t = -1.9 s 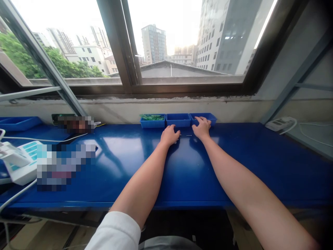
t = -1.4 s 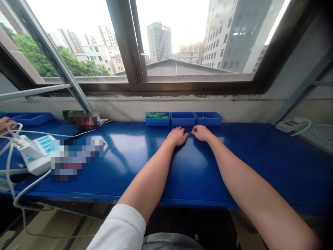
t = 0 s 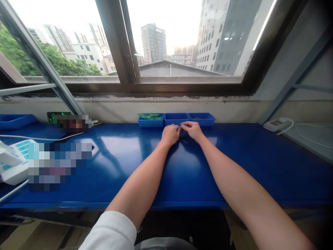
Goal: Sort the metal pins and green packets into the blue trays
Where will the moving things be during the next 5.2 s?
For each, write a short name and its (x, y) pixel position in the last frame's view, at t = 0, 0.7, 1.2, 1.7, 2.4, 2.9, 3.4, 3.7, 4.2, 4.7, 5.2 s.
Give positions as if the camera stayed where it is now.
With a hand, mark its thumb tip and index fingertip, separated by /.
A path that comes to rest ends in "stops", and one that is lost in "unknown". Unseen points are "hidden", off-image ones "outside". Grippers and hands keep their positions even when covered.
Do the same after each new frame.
metal pin: (180, 126) (185, 118) hidden hidden hidden hidden hidden hidden hidden hidden hidden
metal pin: hidden hidden hidden hidden hidden (183, 126) (180, 127) (180, 127) (193, 115) hidden hidden
left hand: (181, 128)/(180, 131) (174, 127)/(172, 123) (172, 129)/(174, 127) (173, 131)/(169, 131) (185, 133)/(175, 129) (180, 127)/(178, 128) (181, 128)/(181, 131) (179, 128)/(179, 131) (172, 128)/(172, 124) (176, 127)/(170, 130) (178, 126)/(180, 127)
right hand: (181, 126)/(180, 125) (187, 126)/(186, 117) (186, 128)/(186, 115) (181, 133)/(177, 132) (185, 129)/(183, 129) (185, 127)/(183, 126) (180, 126)/(182, 128) (182, 127)/(181, 126) (194, 123)/(195, 115) (191, 125)/(191, 117) (183, 132)/(179, 130)

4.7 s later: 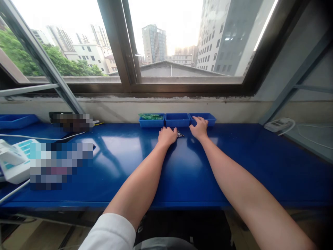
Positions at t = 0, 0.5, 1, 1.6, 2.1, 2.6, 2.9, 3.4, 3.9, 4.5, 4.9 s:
left hand: (177, 128)/(170, 130) (179, 126)/(181, 127) (169, 123)/(173, 127) (177, 130)/(179, 128) (181, 132)/(181, 131) (179, 131)/(180, 131) (178, 129)/(178, 129) (172, 129)/(173, 128) (178, 131)/(178, 132) (184, 133)/(185, 132) (183, 134)/(180, 130)
right hand: (192, 125)/(192, 118) (184, 133)/(180, 130) (183, 135)/(181, 134) (184, 130)/(181, 129) (182, 129)/(181, 128) (181, 128)/(181, 127) (184, 127)/(181, 125) (192, 127)/(195, 117) (181, 134)/(179, 128) (184, 129)/(178, 130) (182, 130)/(182, 129)

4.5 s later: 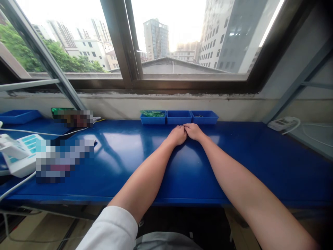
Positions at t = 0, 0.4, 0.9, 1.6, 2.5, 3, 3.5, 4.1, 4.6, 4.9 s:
pile of metal pins: (181, 131) (181, 130) (183, 132) (183, 135) (183, 135) (183, 135) (183, 135) (169, 138) (170, 138) (173, 134)
metal pin: hidden hidden hidden (183, 124) (183, 121) (199, 113) hidden hidden hidden hidden
left hand: (186, 131)/(186, 129) (185, 132)/(182, 127) (185, 135)/(185, 130) (183, 128)/(182, 131) (180, 125)/(179, 125) (176, 124)/(177, 125) (175, 120)/(177, 125) (162, 114)/(172, 119) (164, 114)/(172, 120) (171, 116)/(174, 119)
right hand: (185, 127)/(180, 127) (183, 127)/(183, 127) (183, 130)/(181, 131) (185, 124)/(184, 122) (189, 123)/(187, 119) (198, 122)/(201, 114) (193, 123)/(192, 117) (170, 138)/(166, 138) (169, 143)/(167, 143) (174, 130)/(172, 132)

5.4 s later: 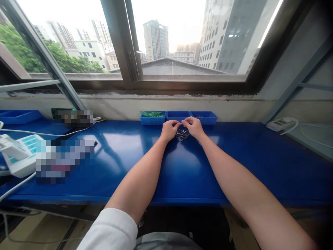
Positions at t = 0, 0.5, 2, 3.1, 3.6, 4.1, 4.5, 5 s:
metal pin: (181, 122) (192, 118) hidden hidden hidden hidden hidden hidden
metal pin: hidden hidden (183, 124) (180, 123) (178, 124) (185, 116) hidden hidden
left hand: (180, 124)/(181, 124) (187, 132)/(180, 124) (187, 135)/(181, 130) (180, 124)/(180, 126) (178, 126)/(179, 127) (172, 124)/(173, 124) (169, 126)/(170, 125) (168, 120)/(170, 121)
right hand: (182, 121)/(184, 123) (192, 121)/(192, 117) (183, 123)/(185, 126) (181, 124)/(182, 123) (180, 127)/(178, 125) (183, 125)/(184, 116) (185, 126)/(187, 114) (184, 126)/(182, 124)

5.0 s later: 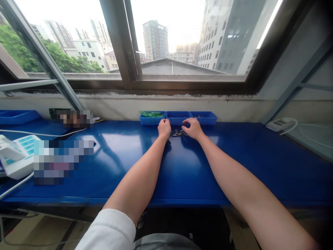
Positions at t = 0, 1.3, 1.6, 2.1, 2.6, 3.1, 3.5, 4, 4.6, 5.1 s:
pile of metal pins: (178, 133) (170, 137) (180, 133) stops
metal pin: hidden hidden (177, 124) (180, 123) (180, 124) (197, 113) hidden hidden hidden hidden
left hand: (167, 120)/(170, 121) (166, 118)/(169, 120) (176, 123)/(177, 123) (181, 125)/(180, 123) (179, 123)/(179, 122) (176, 126)/(172, 122) (182, 130)/(177, 127) (186, 139)/(182, 129) stops
right hand: (183, 126)/(182, 124) (170, 136)/(171, 136) (177, 126)/(178, 130) (179, 122)/(181, 125) (184, 121)/(183, 124) (192, 123)/(196, 115) (184, 129)/(182, 127) (183, 130)/(182, 131) stops

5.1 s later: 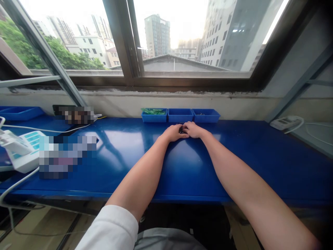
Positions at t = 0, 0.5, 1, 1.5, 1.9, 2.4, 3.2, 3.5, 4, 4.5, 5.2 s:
metal pin: hidden hidden (184, 123) (183, 122) (193, 115) hidden hidden hidden hidden hidden hidden
left hand: (189, 136)/(185, 129) (189, 137)/(185, 130) (185, 128)/(185, 123) (181, 123)/(183, 124) (177, 122)/(176, 120) (184, 128)/(180, 126) (182, 126)/(181, 127) (184, 125)/(185, 126) (181, 124)/(182, 126) (180, 123)/(181, 122) (190, 135)/(183, 126)
right hand: (184, 130)/(183, 131) (184, 130)/(184, 132) (186, 123)/(185, 125) (186, 121)/(185, 120) (193, 118)/(192, 115) (193, 122)/(196, 113) (184, 125)/(184, 128) (185, 121)/(185, 126) (187, 120)/(187, 121) (189, 119)/(187, 117) (191, 122)/(190, 119)

